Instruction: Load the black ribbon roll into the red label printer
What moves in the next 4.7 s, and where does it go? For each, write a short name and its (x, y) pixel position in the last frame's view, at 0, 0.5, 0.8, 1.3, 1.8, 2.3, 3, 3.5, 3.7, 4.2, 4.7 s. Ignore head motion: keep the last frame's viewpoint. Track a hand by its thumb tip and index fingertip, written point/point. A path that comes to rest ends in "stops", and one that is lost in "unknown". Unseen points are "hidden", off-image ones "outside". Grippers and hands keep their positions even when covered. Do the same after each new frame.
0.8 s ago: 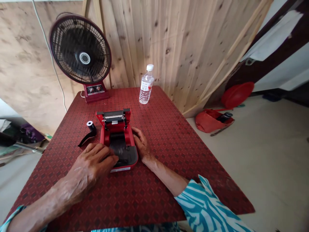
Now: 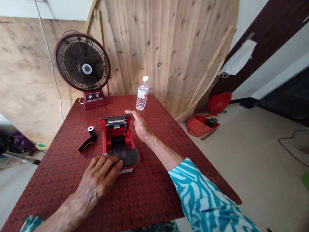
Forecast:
black ribbon roll: (118, 142) (119, 144) (120, 148) hidden hidden hidden hidden hidden hidden hidden hidden
left hand: (116, 170)/(122, 162) (113, 171)/(122, 163) (112, 171)/(121, 164) (111, 167)/(113, 155) (100, 158)/(107, 152) (84, 130)/(83, 127) (105, 152)/(103, 138) (106, 154)/(105, 141) stops
right hand: (134, 111)/(125, 113) (132, 119)/(129, 126) (131, 129)/(128, 126) (131, 138)/(130, 128) (131, 139)/(130, 129) (135, 141)/(132, 135) unknown

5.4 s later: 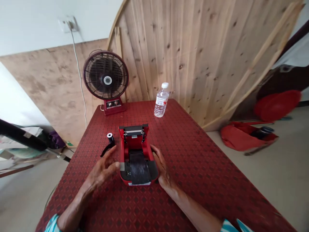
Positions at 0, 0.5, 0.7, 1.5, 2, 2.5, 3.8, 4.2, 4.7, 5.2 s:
black ribbon roll: (136, 155) (136, 155) (136, 155) (141, 153) (138, 153) (110, 125) (117, 136) stops
black ribbon roll: (111, 139) (111, 139) (111, 139) (111, 139) (111, 139) (111, 139) (102, 139) (108, 150) (125, 155) (120, 164)
left hand: (118, 161)/(116, 147) (111, 137)/(108, 131) (122, 145)/(120, 143) (137, 154)/(142, 155) (133, 158)/(139, 147) (111, 125)/(111, 118) (103, 140)/(102, 137) (107, 152)/(110, 148) (122, 155)/(130, 149) (116, 155)/(132, 152)

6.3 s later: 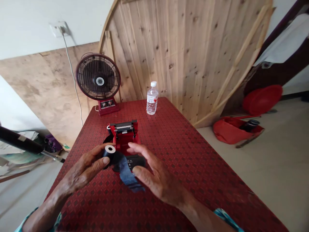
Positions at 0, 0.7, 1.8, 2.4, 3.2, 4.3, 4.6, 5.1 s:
red and black label printer: (126, 146) (126, 146) (126, 146) (126, 146) (126, 146) (123, 155) (123, 155) (126, 153)
black ribbon roll: (111, 153) (114, 166) (129, 149) (128, 151) (127, 149) hidden hidden hidden
left hand: (111, 159)/(117, 146) (111, 163)/(122, 154) (125, 149)/(131, 147) (124, 157)/(128, 158) (126, 168)/(129, 167) (108, 155)/(111, 149) (113, 159)/(113, 147) (113, 159)/(115, 146)
right hand: (133, 167)/(128, 146) (123, 185)/(116, 161) (155, 149)/(151, 142) (154, 150)/(149, 143) (144, 126)/(139, 122) (145, 145)/(141, 138) (143, 147)/(140, 142) (143, 147)/(140, 142)

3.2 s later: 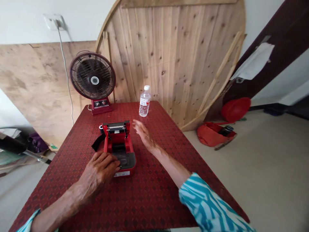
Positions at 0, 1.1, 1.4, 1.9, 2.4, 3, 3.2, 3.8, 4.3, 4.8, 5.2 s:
red and black label printer: (120, 150) (115, 153) (115, 153) (117, 151) (121, 151) (126, 153) (127, 153) (123, 152) (120, 150) (117, 150) (117, 151)
black ribbon roll: (119, 148) hidden hidden hidden (119, 148) (121, 148) (122, 147) (120, 147) (88, 134) (90, 139) (89, 141)
left hand: (117, 166)/(120, 165) (99, 154)/(103, 148) (105, 158)/(105, 147) (104, 158)/(106, 145) (104, 156)/(104, 145) (119, 147)/(124, 147) (119, 149)/(123, 147) (120, 149)/(125, 145) (88, 137)/(83, 131) (90, 142)/(93, 137) (103, 132)/(105, 128)
right hand: (136, 126)/(131, 122) (135, 144)/(133, 138) (134, 147)/(131, 142) stops

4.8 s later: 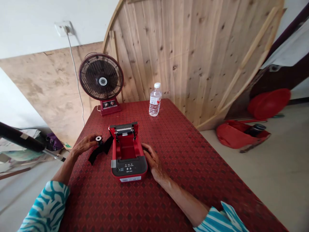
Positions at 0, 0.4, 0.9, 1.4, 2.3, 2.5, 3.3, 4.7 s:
red and black label printer: (127, 155) (128, 155) (128, 155) (130, 156) (127, 148) (127, 146) (126, 158) (128, 154)
black ribbon roll: (109, 141) (108, 134) (103, 128) (108, 134) (125, 157) (130, 155) (133, 150) (125, 152)
left hand: (99, 144)/(102, 138) (112, 133)/(114, 129) (105, 125)/(105, 122) unknown
right hand: (144, 150)/(140, 144) (143, 150)/(140, 144) (144, 150)/(140, 145) (144, 150)/(141, 145) (143, 150)/(139, 145) (144, 150)/(139, 145) (143, 151)/(139, 144) (141, 125)/(137, 123)

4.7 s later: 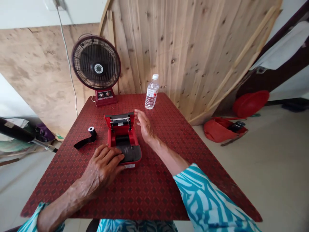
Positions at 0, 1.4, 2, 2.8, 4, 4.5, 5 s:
red and black label printer: (124, 143) (123, 146) (129, 143) (130, 141) (129, 142) (129, 143) (128, 141)
black ribbon roll: (122, 139) hidden hidden hidden (130, 136) (129, 126) (105, 126)
left hand: (123, 163)/(125, 158) (101, 143)/(105, 139) (114, 140)/(116, 135) (115, 142)/(116, 134) (128, 137)/(131, 136) (122, 130)/(128, 119) (105, 127)/(106, 123)
right hand: (138, 115)/(133, 114) (139, 138)/(135, 132) (146, 133)/(139, 130) stops

